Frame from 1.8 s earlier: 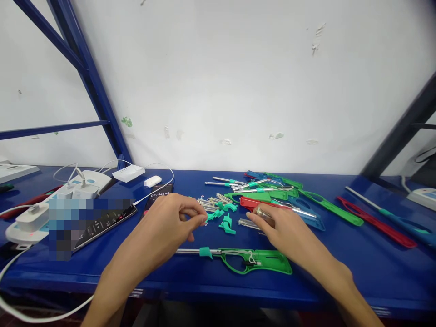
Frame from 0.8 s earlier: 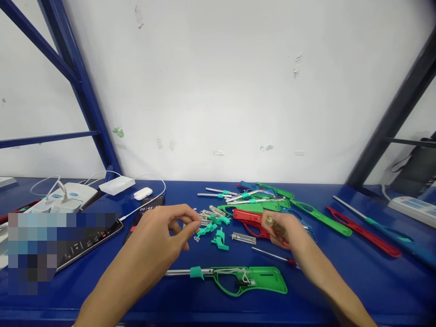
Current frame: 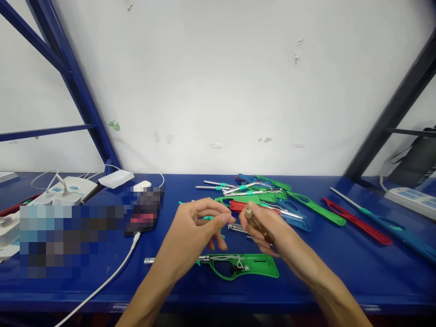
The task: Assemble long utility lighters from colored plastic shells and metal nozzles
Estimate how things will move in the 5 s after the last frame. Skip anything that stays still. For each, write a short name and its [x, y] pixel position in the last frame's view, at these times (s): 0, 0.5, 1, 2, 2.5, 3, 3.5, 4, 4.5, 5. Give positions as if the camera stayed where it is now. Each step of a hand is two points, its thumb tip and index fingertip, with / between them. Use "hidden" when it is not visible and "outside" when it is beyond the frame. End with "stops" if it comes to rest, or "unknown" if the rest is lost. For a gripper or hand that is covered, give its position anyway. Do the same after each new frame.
clear fuel tank: [259, 223] [241, 219] [246, 217] [255, 221] [260, 224] [254, 216] [256, 216] [253, 212] [252, 206] [266, 248]
small white plastic valve piece: hidden [234, 213] [237, 216] [244, 222] [250, 226] [245, 215] [252, 216] [248, 212] [246, 207] [258, 246]
left hand: [236, 213]/[231, 217] [242, 208]/[240, 220] [241, 210]/[240, 216] [250, 212]/[242, 225] [251, 218]/[249, 231] [243, 211]/[247, 219] [249, 216]/[253, 224] [243, 216]/[246, 214] [225, 230]/[227, 226] [235, 254]/[240, 259]
right hand: [249, 201]/[245, 232] [240, 210]/[240, 239] [246, 216]/[244, 233] [242, 224]/[242, 229] [247, 225]/[247, 231] [243, 216]/[238, 222] [253, 210]/[250, 240] [252, 208]/[245, 232] [249, 203]/[244, 215] [263, 243]/[258, 250]

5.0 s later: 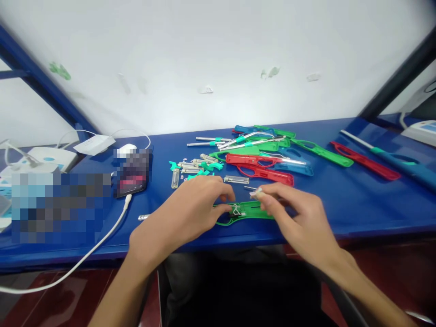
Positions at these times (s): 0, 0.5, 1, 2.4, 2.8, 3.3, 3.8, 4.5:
clear fuel tank: [262, 195] [259, 204] [257, 204] stops
small white plastic valve piece: [253, 194] [244, 199] [240, 202] stops
right hand: [259, 191]/[254, 198] [250, 202]/[242, 201] [241, 204]/[241, 205] [243, 207]/[240, 206] [244, 207]/[240, 206] [243, 208]/[240, 207] [243, 208]/[240, 207] [246, 205]/[243, 206]

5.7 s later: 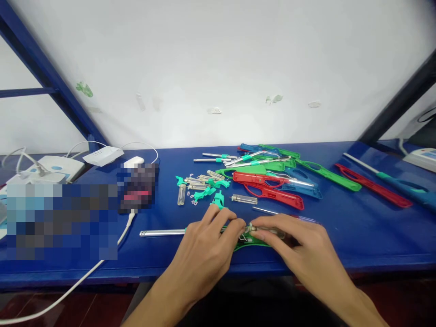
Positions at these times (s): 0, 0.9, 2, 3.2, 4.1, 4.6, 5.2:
green lighter shell with metal nozzle: [243, 239] [241, 240] [233, 239] [237, 235] [232, 237] stops
teal plastic trigger: [218, 202] [218, 202] [218, 202] [218, 202] [219, 224] [215, 222] [215, 226]
left hand: [237, 228]/[243, 229] [235, 228]/[240, 231] [215, 230]/[221, 234] [207, 229]/[225, 231] [207, 221]/[220, 218] [219, 224]/[216, 224] [217, 225]/[228, 219]
right hand: [256, 230]/[251, 228] [257, 232]/[253, 231] [255, 232]/[254, 234] [264, 223]/[257, 221] [225, 218]/[226, 221] [251, 237]/[246, 236] [246, 230]/[247, 235]

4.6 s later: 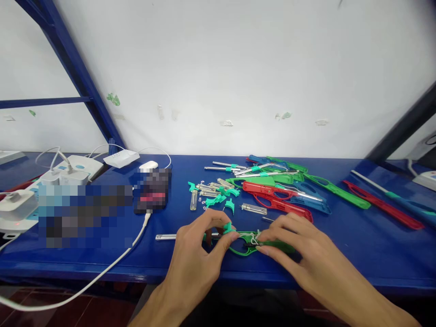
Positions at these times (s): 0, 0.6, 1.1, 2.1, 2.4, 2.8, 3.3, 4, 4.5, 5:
green lighter shell with metal nozzle: [247, 243] [245, 243] [246, 244] [244, 246] [244, 245] [241, 244] [244, 242] [244, 249] stops
teal plastic trigger: [229, 228] [229, 232] [234, 237] [234, 238] [235, 230] [228, 222] [228, 224] [229, 225] [233, 230] [235, 233]
left hand: [233, 230]/[231, 229] [231, 231]/[242, 225] [237, 238]/[244, 234] [233, 240]/[241, 230] [231, 234]/[237, 221] [222, 226]/[233, 216] [222, 227]/[231, 222] [228, 228]/[235, 221] [225, 228]/[237, 224] [228, 233]/[238, 232]
right hand: [262, 246]/[257, 245] [257, 239]/[258, 244] [255, 241]/[254, 243] [276, 245]/[255, 250] [272, 246]/[255, 250] [257, 250]/[249, 251] [251, 228]/[252, 239] [249, 239]/[249, 246] [246, 240]/[246, 246] [250, 234]/[250, 243]

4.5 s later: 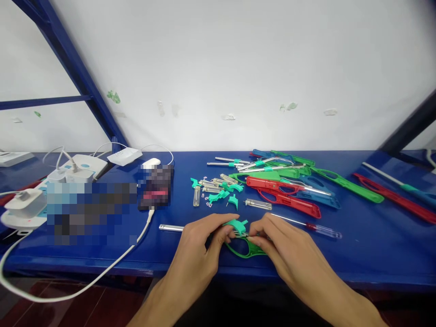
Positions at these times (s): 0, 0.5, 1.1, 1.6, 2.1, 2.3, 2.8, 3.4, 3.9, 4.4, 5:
teal plastic trigger: [237, 225] [239, 229] [240, 230] [240, 231] [240, 232] [240, 232] [244, 237] stops
left hand: [228, 223]/[240, 220] [231, 228]/[242, 227] [229, 227]/[240, 227] [230, 227]/[241, 232] [230, 229]/[239, 235] [229, 227]/[238, 235] [234, 234]/[244, 230] [230, 231]/[240, 237] [231, 231]/[243, 238] [228, 231]/[240, 238] [228, 232]/[240, 240]
right hand: [251, 236]/[250, 241] [254, 229]/[254, 238] [253, 230]/[260, 236] [258, 233]/[262, 233] [258, 230]/[262, 231] [258, 228]/[262, 233] [259, 231]/[269, 239] [256, 234]/[268, 241] [257, 235]/[265, 246] [260, 236]/[264, 250] [255, 235]/[261, 236]

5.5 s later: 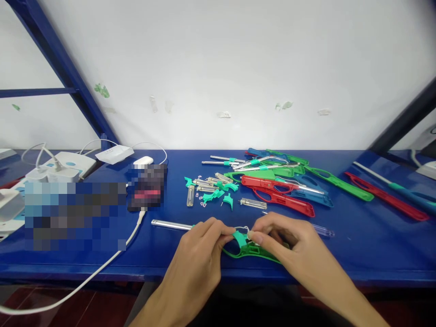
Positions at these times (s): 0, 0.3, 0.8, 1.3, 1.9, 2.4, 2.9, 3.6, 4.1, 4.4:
left hand: [223, 232]/[235, 238] [222, 232]/[234, 237] [226, 234]/[233, 241] [226, 236]/[236, 245] [223, 232]/[234, 238] [221, 231]/[233, 236] [230, 235]/[240, 234] [227, 235]/[241, 239] [229, 237]/[245, 240] [227, 238]/[240, 245]
right hand: [247, 232]/[252, 242] [247, 233]/[252, 236] [250, 229]/[253, 244] [248, 230]/[252, 243] [250, 229]/[247, 242] [248, 236]/[247, 243] [249, 235]/[248, 243] [249, 238]/[240, 236] [250, 238]/[241, 234] [249, 239]/[241, 232]

